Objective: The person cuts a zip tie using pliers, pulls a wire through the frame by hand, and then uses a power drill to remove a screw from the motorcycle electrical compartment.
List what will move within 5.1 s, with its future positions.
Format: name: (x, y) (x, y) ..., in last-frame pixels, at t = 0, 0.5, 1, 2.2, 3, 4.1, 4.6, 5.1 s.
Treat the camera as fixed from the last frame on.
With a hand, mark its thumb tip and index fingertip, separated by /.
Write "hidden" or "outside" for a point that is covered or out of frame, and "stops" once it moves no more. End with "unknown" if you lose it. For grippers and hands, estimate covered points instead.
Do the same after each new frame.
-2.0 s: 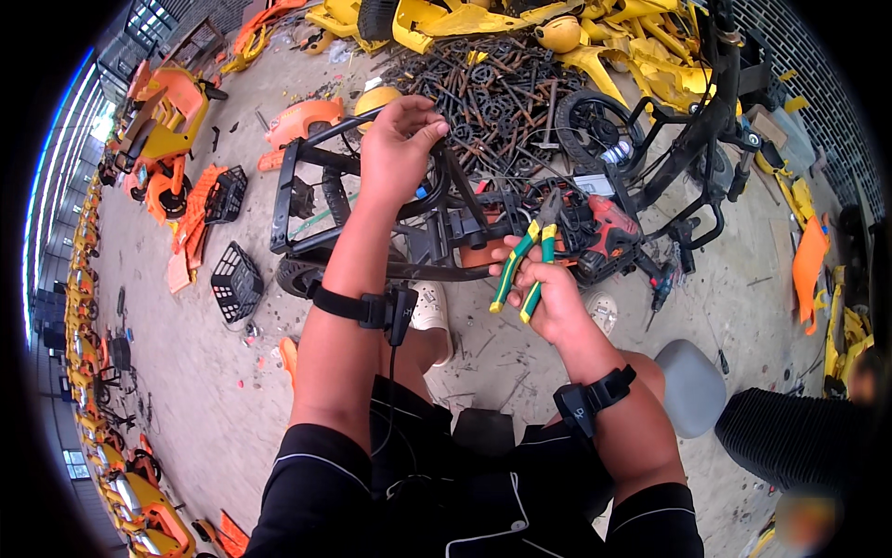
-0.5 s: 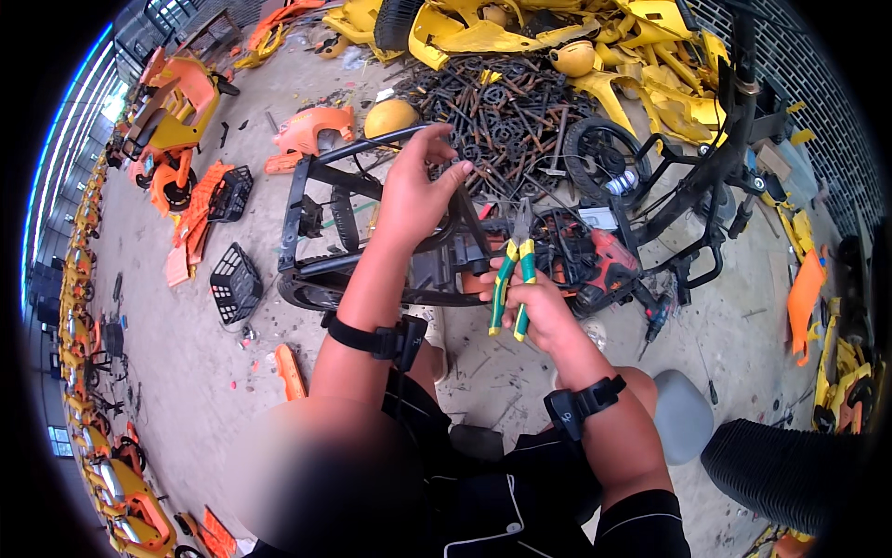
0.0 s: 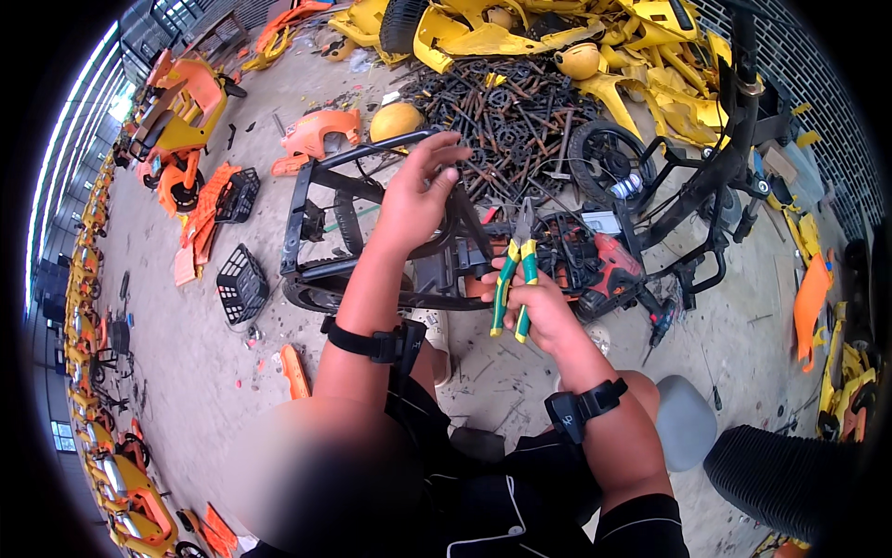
green and yellow pliers: (517, 266) (506, 287) (478, 332) (498, 317) (499, 311) (512, 295) (473, 330) (400, 444)
left hand: (458, 173)/(456, 138) (459, 173)/(460, 145) (448, 167)/(446, 144) (463, 167)/(443, 154) (460, 170)/(449, 162) (475, 174)/(469, 165) (459, 158)/(437, 160) (421, 134)/(376, 150)
right hand: (510, 296)/(497, 264) (497, 317)/(495, 298) (494, 353)/(485, 345) (514, 337)/(504, 327) (515, 330)/(504, 320) (522, 322)/(511, 303) (468, 365)/(453, 340) (425, 450)/(396, 442)

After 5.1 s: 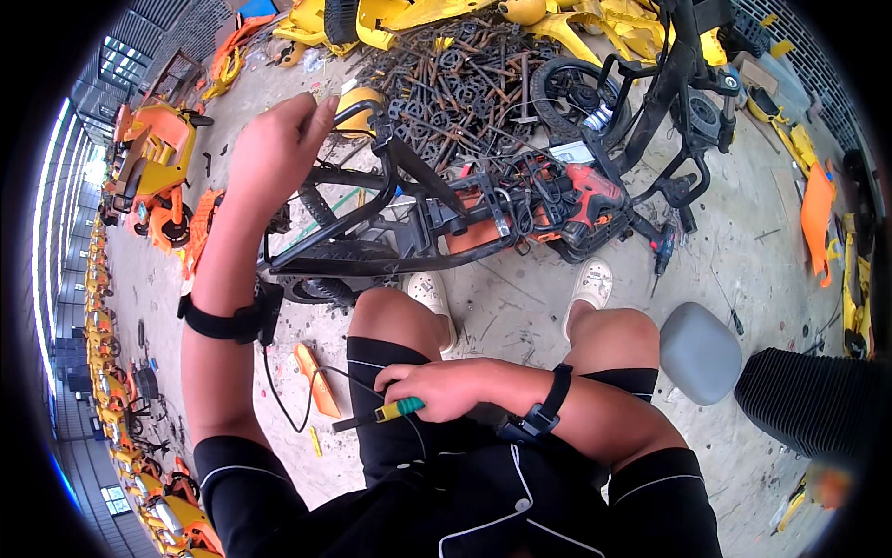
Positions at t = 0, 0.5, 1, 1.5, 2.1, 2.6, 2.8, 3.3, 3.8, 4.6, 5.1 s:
green and yellow pliers: (397, 409) (410, 391) (476, 386) (613, 205) (595, 190) (583, 186) (580, 184) (576, 185) (576, 184) (568, 186) (566, 186)
left hand: (338, 103)/(305, 131) (356, 129)/(324, 156) (472, 182)/(460, 178) (504, 229)/(505, 220) (499, 231)/(500, 224) (502, 233)/(505, 228) (500, 232)/(503, 227) stops
right hand: (423, 411)/(394, 408) (426, 413)/(416, 404) (493, 412)/(473, 402) (617, 185)/(605, 174) (596, 168)/(591, 165) (579, 164)/(575, 161) (574, 166)/(570, 161) (571, 167)/(567, 162) (572, 164)/(570, 162) (562, 171)/(558, 164) (559, 169)/(555, 168)

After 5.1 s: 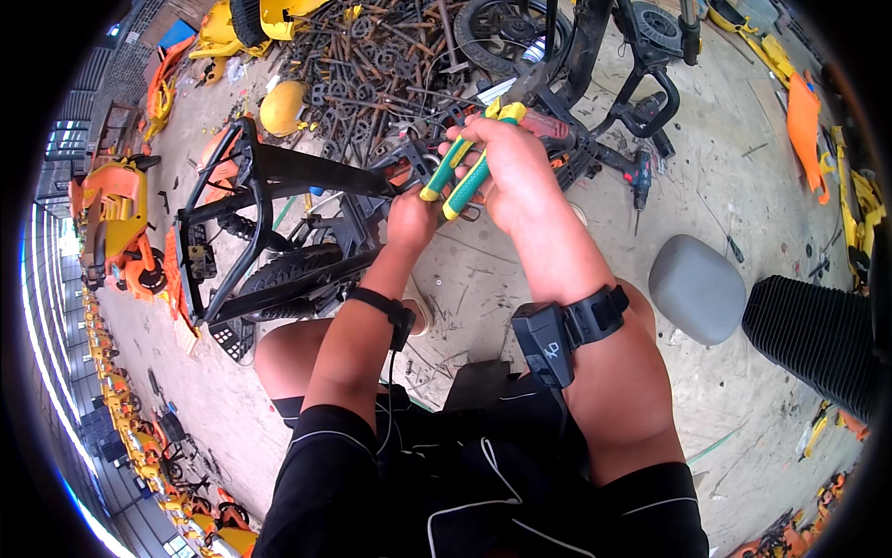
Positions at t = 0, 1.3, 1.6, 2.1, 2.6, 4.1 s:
green and yellow pliers: (482, 145) (505, 208) (490, 188) (480, 170) (494, 189) (453, 175)
left hand: (442, 203)/(435, 198) (370, 253)/(364, 223) (351, 257)/(346, 225) (353, 248)/(346, 218) (358, 242)/(353, 213) (383, 220)/(382, 195)
right hand: (467, 127)/(464, 126) (528, 223)/(512, 184) (518, 196)/(499, 163) (500, 177)/(486, 156) (505, 197)/(504, 177) (533, 145)/(545, 156)

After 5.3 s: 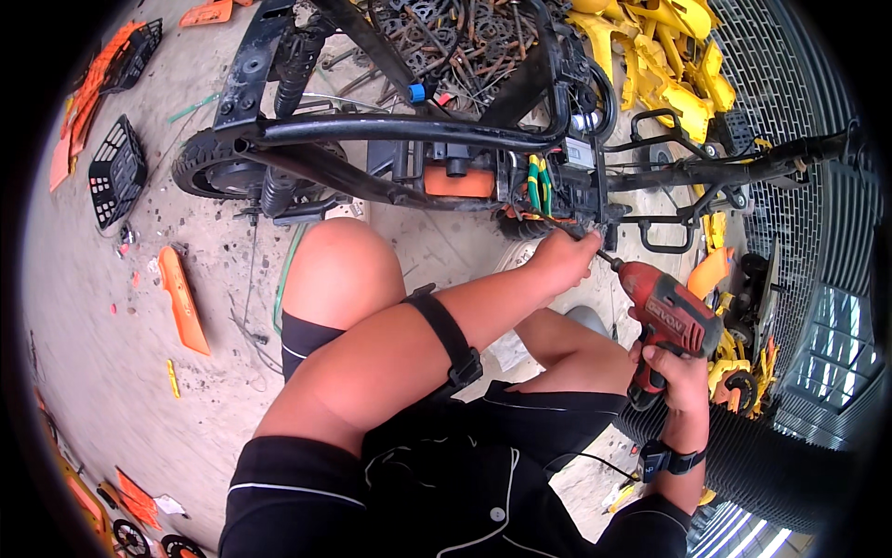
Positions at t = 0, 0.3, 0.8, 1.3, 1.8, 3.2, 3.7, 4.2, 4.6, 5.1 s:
red and black power drill: (669, 315) (672, 277) (678, 188) (676, 186) (674, 188) (694, 185) (696, 193) (688, 189) (687, 199) (683, 197)
left hand: (602, 232)/(587, 253) (592, 218)/(582, 241) (592, 189)/(573, 208) (595, 197)/(571, 206) (596, 188)/(568, 203) (598, 217)/(572, 211) (596, 218)/(567, 207) (592, 216)/(561, 206) stops
right hand: (646, 353)/(654, 305) (656, 314)/(655, 263) (676, 222)/(660, 209) (672, 219)/(656, 202) (664, 214)/(652, 204) (690, 213)/(672, 187) (692, 224)/(677, 201) (685, 222)/(667, 201) (679, 235)/(664, 205) (672, 228)/(663, 209)

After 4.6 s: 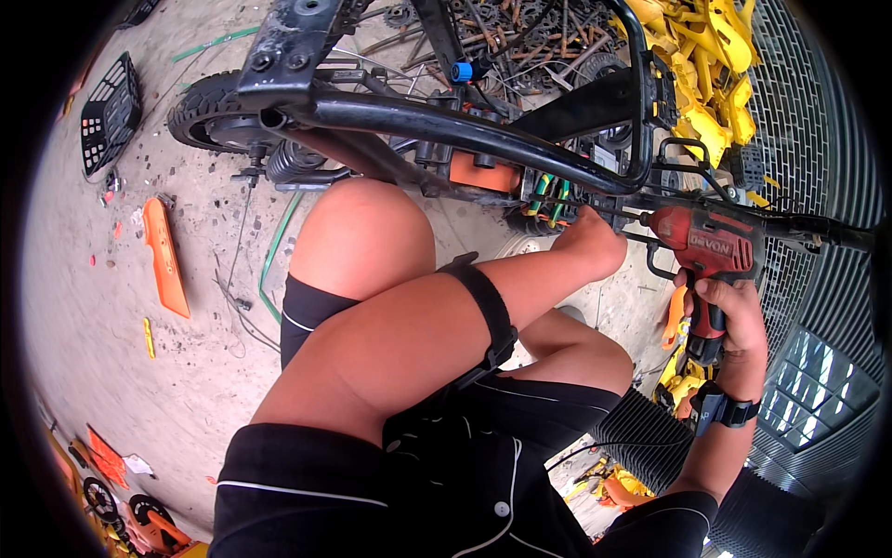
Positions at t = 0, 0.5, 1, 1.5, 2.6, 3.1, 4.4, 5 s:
red and black power drill: (714, 251) (710, 248) (709, 247) (707, 254) (713, 262) (703, 258) (695, 283) (696, 284)
right hand: (701, 286)/(691, 250) (696, 277)/(689, 254) (695, 275)/(688, 255) (691, 283)/(683, 264) (704, 294)/(693, 260) (693, 290)/(684, 262) (678, 309)/(674, 286) (681, 313)/(675, 285)

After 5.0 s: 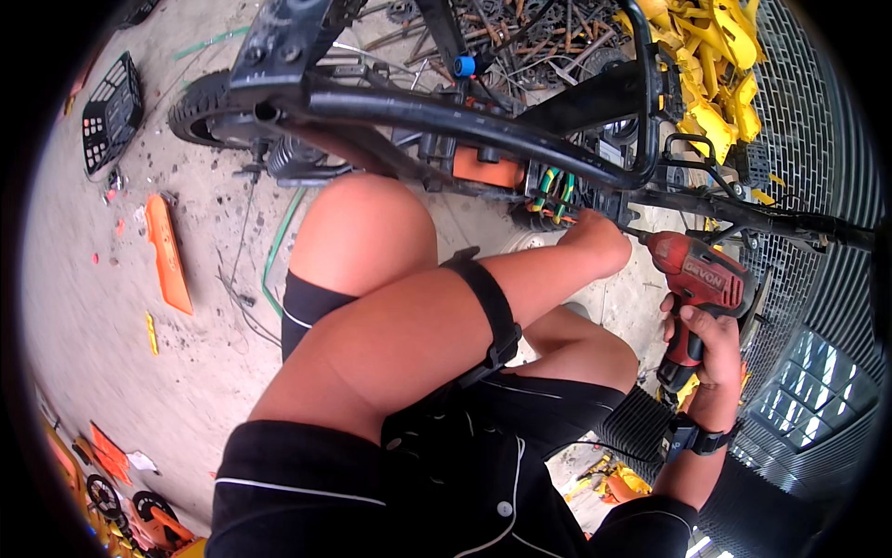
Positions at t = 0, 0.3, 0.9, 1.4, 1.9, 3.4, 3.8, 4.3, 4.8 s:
green and yellow pliers: (557, 184) (557, 184) (557, 184) (557, 184) (557, 184) (588, 178) (633, 192) (527, 235) (524, 221)
red and black power drill: (702, 282) (737, 306) (603, 224) (609, 202) (613, 220) stops
left hand: (615, 243)/(583, 223) (610, 250)/(589, 234) (549, 285)/(549, 266) (543, 289)/(547, 267) (534, 292)/(538, 274) (595, 290)/(597, 278) (612, 180)/(580, 182) (512, 260)/(500, 252) (503, 247)/(494, 238)
right hand: (687, 311)/(681, 282) (726, 335)/(721, 300) (618, 239)/(618, 203) (601, 210)/(612, 184) (519, 188)/(530, 191) (580, 188)/(584, 190) (639, 227)/(621, 236) (544, 254)/(542, 255) (545, 240)/(544, 242)

